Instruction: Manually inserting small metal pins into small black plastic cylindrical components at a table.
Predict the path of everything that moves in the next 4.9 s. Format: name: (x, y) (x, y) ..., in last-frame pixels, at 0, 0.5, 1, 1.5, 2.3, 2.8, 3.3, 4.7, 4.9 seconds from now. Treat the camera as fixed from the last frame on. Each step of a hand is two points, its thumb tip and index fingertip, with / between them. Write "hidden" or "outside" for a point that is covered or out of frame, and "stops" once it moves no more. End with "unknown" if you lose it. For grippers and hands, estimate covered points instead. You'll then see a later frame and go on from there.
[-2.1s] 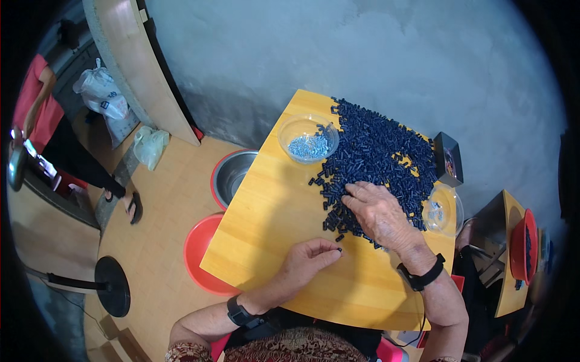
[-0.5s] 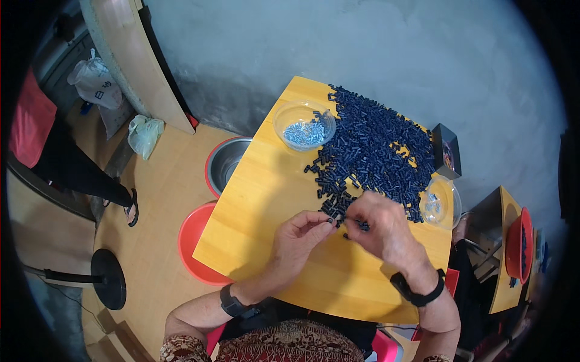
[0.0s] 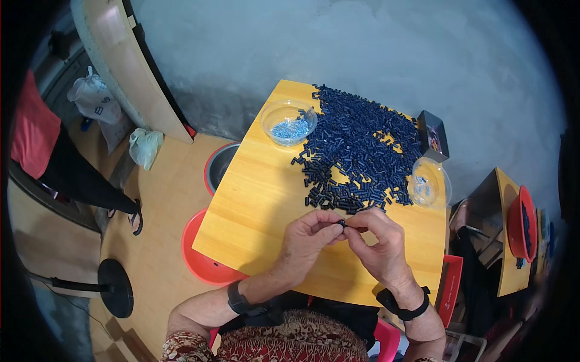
small black plastic cylinder: (341, 223) (357, 234) (358, 241) (359, 249) (365, 254) (376, 254) stops
small black plastic cylinder: (345, 225) (364, 235) (364, 240) (362, 248) (369, 249) (379, 252) (378, 255) stops
left hand: (338, 227)/(341, 218) (351, 238)/(356, 231) (355, 246)/(360, 239) (358, 252)/(363, 248) (361, 248)/(367, 249) (372, 258)/(376, 257) (373, 260)/(377, 259) stops
right hand: (350, 231)/(351, 225) (369, 239)/(374, 234) (372, 243)/(376, 239) (366, 252)/(368, 251) (367, 258)/(375, 245) (377, 259)/(388, 248) (382, 261)/(382, 254) (385, 264)/(386, 258) (383, 262)/(386, 259)

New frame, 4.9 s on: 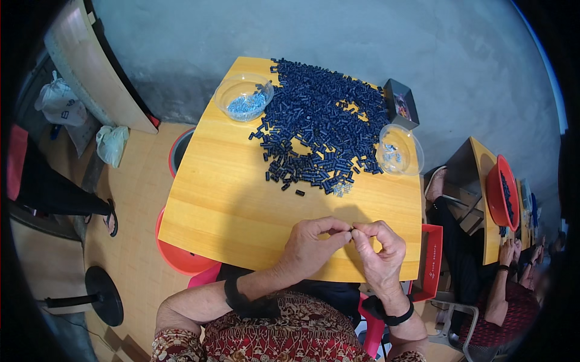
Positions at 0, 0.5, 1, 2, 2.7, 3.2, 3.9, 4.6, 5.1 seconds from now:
small black plastic cylinder: (350, 231) (354, 232) (354, 232) (349, 241) (347, 239) (343, 243) (235, 172) hidden hidden
small black plastic cylinder: (352, 229) (356, 230) (356, 230) (350, 240) (348, 239) (306, 214) (237, 172) hidden hidden
small black plastic cylinder: (300, 193) (300, 193) (300, 193) (300, 193) (300, 193) (300, 193) (300, 193) (300, 193) (309, 213)
left hand: (348, 236)/(348, 230) (349, 235)/(354, 234) (351, 234)/(354, 236) (344, 243)/(345, 244) (342, 242)/(342, 242) (342, 245)/(342, 248) (230, 179)/(232, 176) (165, 208)/(167, 205) (185, 179)/(192, 172)
right hand: (356, 235)/(359, 232) (349, 243)/(360, 225) (352, 240)/(363, 227) (346, 247)/(360, 247) (345, 247)/(360, 244) (341, 252)/(355, 251) (341, 230)/(347, 222) (338, 200)/(339, 195) (306, 203)/(310, 202)

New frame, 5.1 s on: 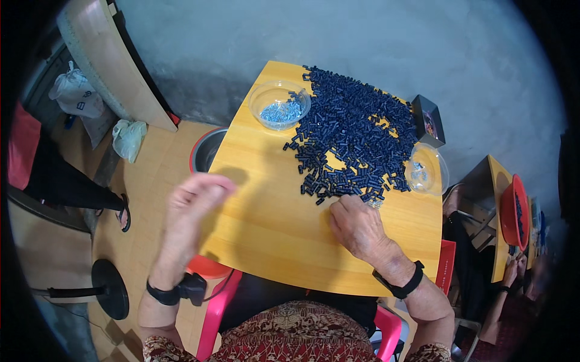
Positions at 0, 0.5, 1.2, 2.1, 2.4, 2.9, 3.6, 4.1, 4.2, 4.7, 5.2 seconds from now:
small black plastic cylinder: (341, 227) (349, 247) (364, 229) (359, 244) (355, 242) (353, 244) (343, 234) (340, 231) (341, 231) (339, 230) (346, 236)
small metal pin: hidden hidden hidden hidden hidden hidden hidden hidden hidden (380, 200) (377, 213)
left hand: (221, 189)/(228, 182) (347, 251)/(349, 240) (362, 235)/(365, 230) (355, 248)/(363, 243) (351, 247)/(357, 242) (348, 245)/(355, 243) (342, 241)/(345, 238) (340, 236)/(342, 235) (340, 236)/(341, 234) (339, 235)/(341, 233) (346, 242)/(348, 238)
right hand: (338, 218)/(342, 217) (353, 255)/(355, 248) (368, 240)/(373, 234) (359, 253)/(368, 242) (359, 252)/(365, 244) (353, 255)/(361, 244) (397, 227)/(403, 214) (379, 206)/(377, 204) (380, 207)/(378, 205) (388, 205)/(388, 202) (381, 220)/(382, 216)

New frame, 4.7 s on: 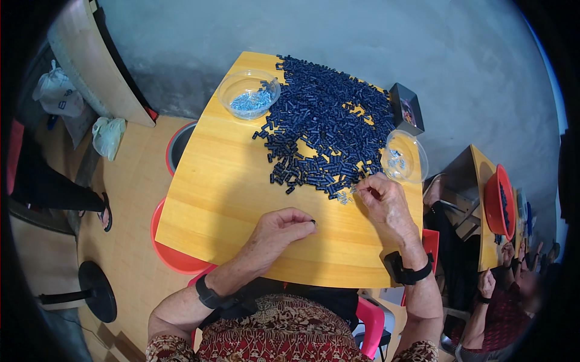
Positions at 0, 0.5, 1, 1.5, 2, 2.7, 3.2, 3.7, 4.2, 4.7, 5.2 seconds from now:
small black plastic cylinder: (313, 221) (320, 227) (334, 241) (333, 246) (332, 238) (328, 237) (332, 236) (335, 238) (336, 242) (333, 243) (336, 236)
small metal pin: (355, 189) (352, 202) (337, 241) (336, 240) (336, 239) (331, 236) (337, 237) (343, 238) (338, 245) (338, 240) (338, 236)
left hand: (311, 226)/(314, 224) (319, 233)/(321, 228) (328, 246)/(332, 238) (327, 248)/(328, 243) (327, 243)/(325, 235) (323, 243)/(322, 236) (330, 243)/(329, 236) (330, 245)/(333, 236) (329, 247)/(331, 238) (328, 248)/(331, 240) (332, 242)/(334, 235)
right hand: (363, 194)/(363, 191) (356, 210)/(357, 206) (344, 243)/(344, 239) (348, 250)/(345, 245) (337, 243)/(339, 238) (333, 242)/(335, 240) (338, 238)/(340, 237) (347, 239)/(347, 236) (346, 247)/(345, 244) (341, 250)/(342, 241) (352, 242)/(356, 230)

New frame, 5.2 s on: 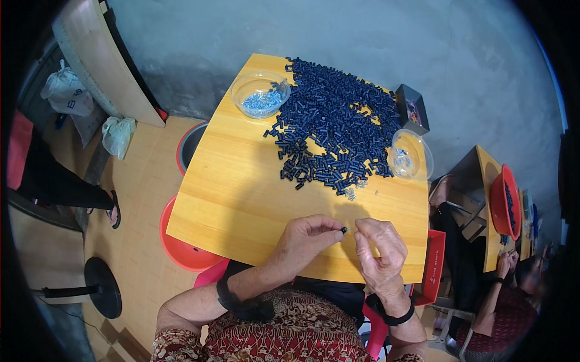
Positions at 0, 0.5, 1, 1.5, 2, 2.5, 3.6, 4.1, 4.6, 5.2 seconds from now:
small black plastic cylinder: (343, 230) (341, 232) (353, 225) (357, 232) (350, 233) (342, 232) (309, 208) (311, 208) (309, 208) (299, 187)
small black plastic cylinder: hidden hidden hidden hidden hidden hidden hidden hidden (329, 139) (320, 149)
left hand: (340, 236)/(342, 230) (336, 236)/(337, 226) (347, 228)/(348, 218) (348, 230)/(353, 225) (341, 230)/(346, 227) (335, 231)/(340, 230) (305, 214)/(306, 209) (305, 212)/(307, 208) (306, 212)/(309, 210) (296, 191)/(299, 187)
right hand: (360, 236)/(363, 223) (354, 238)/(354, 229) (359, 230)/(362, 225) (360, 241)/(369, 227) (350, 240)/(359, 229) (342, 239)/(348, 229) (314, 176)/(323, 140) (322, 189)/(325, 150) (334, 142)/(333, 138) (330, 153)/(331, 149)

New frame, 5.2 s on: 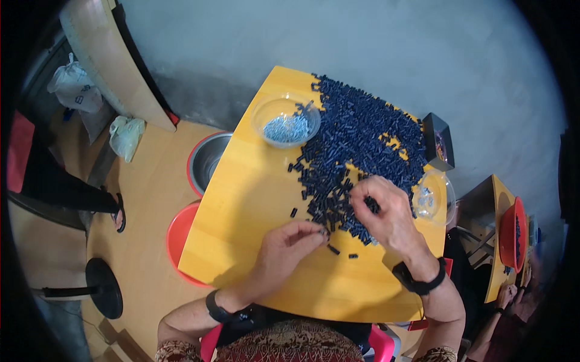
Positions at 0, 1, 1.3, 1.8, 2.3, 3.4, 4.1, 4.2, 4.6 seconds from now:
small black plastic cylinder: (324, 233) (375, 263) (379, 265) (378, 273) (381, 279) (382, 284) (384, 279) (385, 276) (384, 285)
small metal pin: hidden (376, 263) (380, 265) (380, 272) (384, 279) hidden hidden hidden hidden
small black plastic cylinder: (350, 195) (379, 269) (381, 269) (386, 275) (390, 279) (388, 282) (389, 276) (388, 273) (389, 280)
left hand: (320, 239)/(323, 233) (371, 273)/(372, 262) (375, 274)/(375, 265) (374, 281)/(375, 272) (377, 288)/(378, 279) (377, 291)/(380, 282) (381, 284)/(383, 279) (381, 282)/(384, 277) (377, 273)/(381, 274)
right hand: (359, 200)/(362, 197) (380, 276)/(384, 267) (380, 276)/(384, 269) (389, 278)/(390, 273) (395, 279)/(395, 276) (391, 285)/(394, 282) (387, 290)/(397, 278) (386, 290)/(401, 275) (382, 288)/(397, 276)

